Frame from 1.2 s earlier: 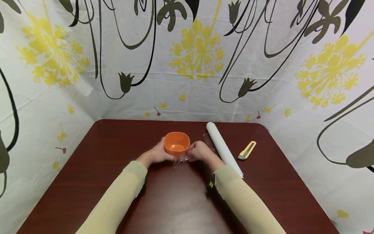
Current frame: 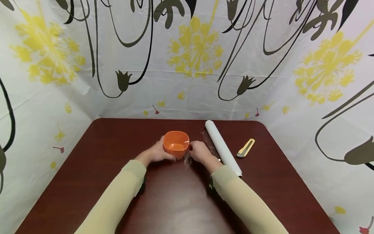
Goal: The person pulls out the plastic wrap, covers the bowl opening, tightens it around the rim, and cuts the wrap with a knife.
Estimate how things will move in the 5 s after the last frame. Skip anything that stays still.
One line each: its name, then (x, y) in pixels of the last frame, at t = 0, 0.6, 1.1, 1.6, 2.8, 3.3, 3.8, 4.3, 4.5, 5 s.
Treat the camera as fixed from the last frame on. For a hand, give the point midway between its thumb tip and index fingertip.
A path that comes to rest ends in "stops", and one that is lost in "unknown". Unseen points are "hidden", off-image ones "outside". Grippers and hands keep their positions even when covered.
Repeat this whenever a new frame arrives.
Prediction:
clear plastic wrap sheet: (185, 157) (181, 157) (181, 156) (180, 156) (179, 154) (177, 154) (175, 158) (176, 157) (178, 156) (179, 155)
left hand: (177, 147) (177, 147) (177, 147) (176, 147) (175, 149) (175, 149) (170, 152) (172, 148) stops

